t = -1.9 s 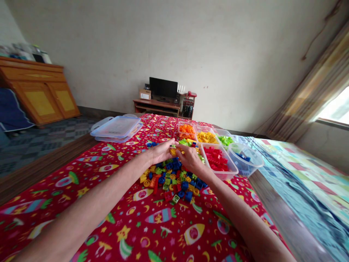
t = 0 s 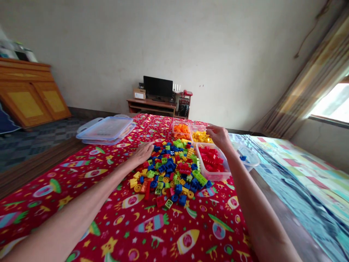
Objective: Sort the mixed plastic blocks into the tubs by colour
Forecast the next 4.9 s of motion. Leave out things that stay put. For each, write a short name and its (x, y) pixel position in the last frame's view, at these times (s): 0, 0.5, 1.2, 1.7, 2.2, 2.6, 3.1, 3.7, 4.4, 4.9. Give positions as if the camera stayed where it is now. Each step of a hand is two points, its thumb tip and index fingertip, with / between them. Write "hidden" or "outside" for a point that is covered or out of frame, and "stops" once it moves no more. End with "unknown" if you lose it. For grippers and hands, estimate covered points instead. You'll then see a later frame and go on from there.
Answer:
handful of blue blocks: hidden hidden hidden hidden hidden (172, 146) (175, 150) (179, 152) (234, 137) hidden
left hand: (154, 144)/(155, 143) (163, 150)/(164, 149) (172, 149)/(172, 147) (169, 151)/(171, 148) (155, 161)/(160, 158) (174, 148)/(173, 144) (172, 154)/(175, 151) (178, 149)/(179, 137) (171, 162)/(179, 158) (170, 167)/(175, 163)
right hand: (208, 130)/(205, 128) (190, 142)/(187, 145) (181, 151)/(176, 150) (178, 150)/(177, 149) (173, 151)/(176, 155) (169, 153)/(169, 153) (175, 147)/(177, 154) (176, 143)/(175, 147) (231, 138)/(229, 139) (221, 137)/(218, 138)

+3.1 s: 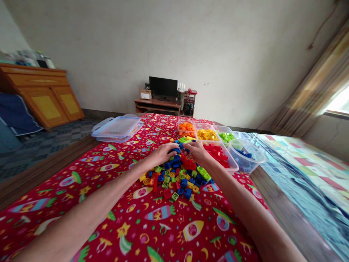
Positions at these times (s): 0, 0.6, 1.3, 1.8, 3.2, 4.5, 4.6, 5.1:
handful of blue blocks: (181, 147) (184, 148) (238, 134) hidden hidden hidden hidden hidden
left hand: (177, 150)/(180, 148) (183, 145)/(183, 134) (176, 158)/(183, 155) (175, 163)/(180, 159) (178, 159)/(180, 154) (179, 147)/(185, 138) (174, 150)/(179, 143) (168, 166)/(171, 164)
right hand: (180, 144)/(182, 150) (181, 140)/(180, 144) (235, 135)/(234, 136) (225, 134)/(222, 136) (183, 146)/(188, 153) (184, 141)/(184, 144) stops

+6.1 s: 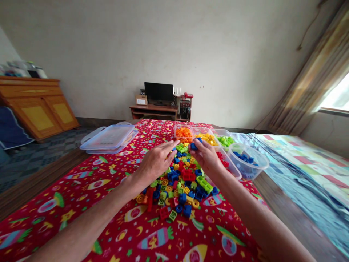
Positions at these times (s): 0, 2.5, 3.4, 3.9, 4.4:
handful of blue blocks: hidden hidden (175, 161) (177, 158) (190, 157)
left hand: (177, 153)/(181, 143) (169, 170)/(171, 173) (169, 164)/(173, 160) (175, 161)/(174, 156) (178, 174)/(177, 170)
right hand: (194, 138)/(196, 142) (176, 174)/(173, 175) (177, 162)/(175, 168) (179, 155)/(180, 160) (186, 149)/(188, 155)

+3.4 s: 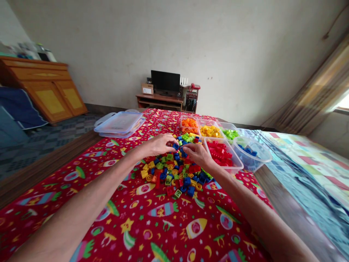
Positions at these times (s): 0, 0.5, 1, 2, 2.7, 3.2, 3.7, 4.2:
handful of blue blocks: (181, 148) (183, 145) (196, 144) (196, 145) (253, 134) hidden hidden hidden
left hand: (175, 150)/(178, 147) (181, 147)/(180, 143) (183, 160)/(182, 156) (182, 145)/(184, 142) (178, 160)/(178, 158) (187, 149)/(184, 140) (190, 149)/(189, 142) (189, 150)/(188, 139)
right hand: (183, 148)/(181, 154) (186, 141)/(186, 146) (193, 136)/(194, 142) (192, 136)/(195, 142) (247, 134)/(247, 135) (238, 126)/(234, 128) (188, 155)/(184, 154) (188, 150)/(185, 145)

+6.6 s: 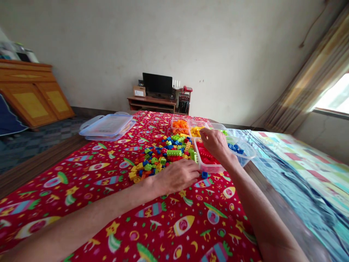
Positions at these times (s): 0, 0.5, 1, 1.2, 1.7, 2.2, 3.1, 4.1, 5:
handful of blue blocks: hidden hidden hidden hidden hidden (151, 145) (156, 151) (158, 147) (168, 155)
pile of mixed plastic blocks: (166, 158) (168, 158) (163, 168) stops
left hand: (199, 179)/(199, 179) (192, 181)/(190, 178) (169, 152)/(171, 153) (166, 151)/(167, 151) (158, 158)/(160, 154) (153, 146)/(156, 146) (158, 151)/(163, 150) (161, 140)/(161, 142) (173, 146)/(175, 146)
right hand: (204, 133)/(202, 138) (202, 135)/(201, 140) (192, 143)/(192, 148) (181, 154)/(181, 156) (176, 170)/(169, 162) (179, 157)/(170, 154) (171, 164)/(167, 164) (186, 150)/(184, 150) (169, 160)/(166, 157)

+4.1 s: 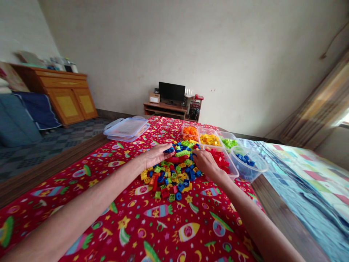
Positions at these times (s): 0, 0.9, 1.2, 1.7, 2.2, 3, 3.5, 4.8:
handful of blue blocks: (169, 151) (178, 160) (201, 142) hidden hidden hidden hidden hidden
left hand: (172, 145)/(172, 147) (183, 151)/(185, 152) (184, 151)/(188, 153) (189, 163)/(190, 163) (194, 193)/(199, 186) (177, 164)/(180, 162) (178, 165)/(184, 162) (186, 155)/(186, 148)
right hand: (195, 156)/(192, 157) (178, 164)/(175, 161) (200, 145)/(197, 141) (247, 143)/(249, 140) (210, 145)/(208, 147) (193, 174)/(190, 172) (186, 168)/(184, 164) (180, 164)/(179, 161)

